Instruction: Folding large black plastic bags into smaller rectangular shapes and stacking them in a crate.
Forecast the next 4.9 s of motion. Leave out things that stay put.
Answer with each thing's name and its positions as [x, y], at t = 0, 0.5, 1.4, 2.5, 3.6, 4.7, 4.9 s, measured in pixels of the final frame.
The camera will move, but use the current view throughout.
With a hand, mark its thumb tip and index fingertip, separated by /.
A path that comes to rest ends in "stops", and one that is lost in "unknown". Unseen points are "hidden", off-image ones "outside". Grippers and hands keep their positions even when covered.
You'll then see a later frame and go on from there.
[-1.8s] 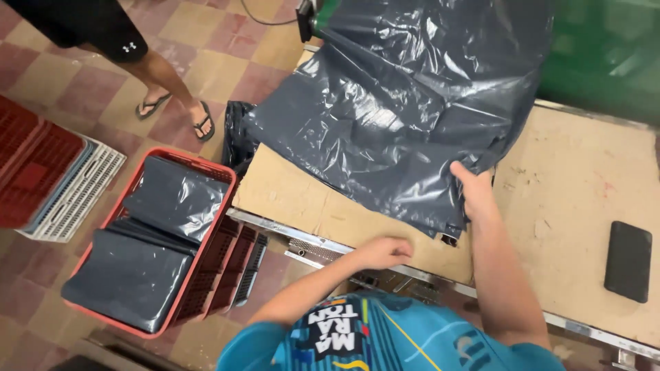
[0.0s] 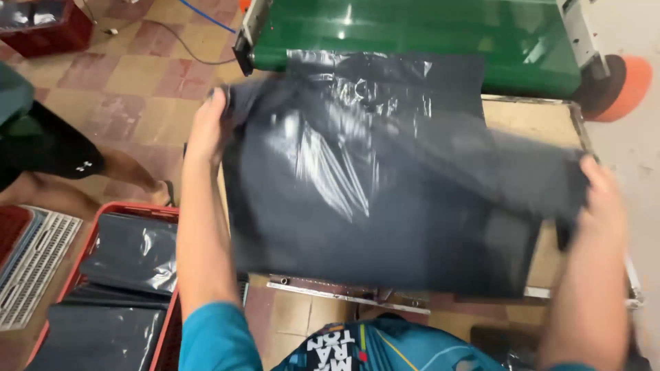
large black plastic bags: [384, 185] [376, 143] [376, 164] [377, 155] [370, 186] stops
left hand: [217, 91]/[231, 93] [261, 205]/[249, 217] [343, 189]/[337, 178] [340, 136]/[334, 117] [348, 142]/[340, 120] [270, 217]/[272, 204] [276, 217]/[280, 204]
right hand: [580, 158]/[573, 153] [495, 232]/[505, 247] [439, 218]/[445, 205] [468, 97]/[474, 91] [397, 143]/[403, 122] [485, 231]/[481, 224] [476, 231]/[468, 216]

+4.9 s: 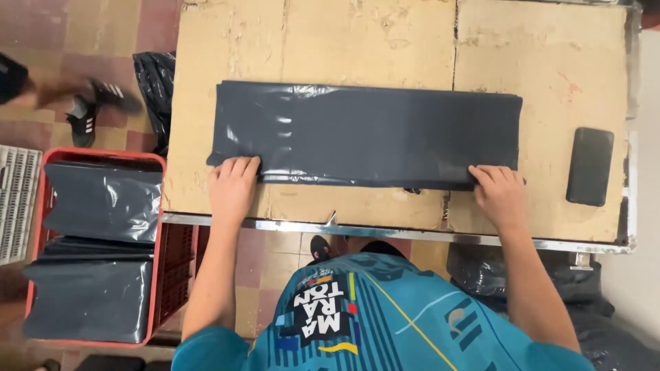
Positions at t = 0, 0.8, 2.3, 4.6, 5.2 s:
large black plastic bags: [366, 136] [369, 143] [427, 157] [329, 245] [92, 296]
left hand: [253, 176]/[255, 162] [363, 141]/[350, 104] [352, 145]/[353, 162] [315, 263]/[306, 247] [2, 348]/outside
right hand: [481, 183]/[475, 168] [384, 133]/[400, 100] [427, 212]/[403, 206] unknown

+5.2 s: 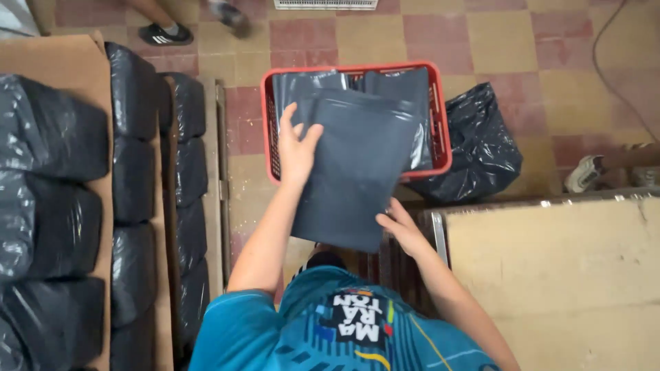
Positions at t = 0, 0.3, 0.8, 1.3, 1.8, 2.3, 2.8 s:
large black plastic bags: [349, 168] [315, 120] [311, 126] [314, 121] stops
left hand: [319, 128]/[298, 107] [281, 81]/[278, 79] [283, 86]/[279, 89] [346, 106]/[315, 76] [344, 107]/[314, 75] [339, 147]/[316, 125] [474, 316]/[481, 286]
right hand: [377, 213]/[390, 196] [351, 152]/[356, 136] [343, 147]/[347, 123] [326, 176]/[320, 162] [321, 186]/[313, 170] [360, 203]/[358, 188] [525, 352]/[540, 339]

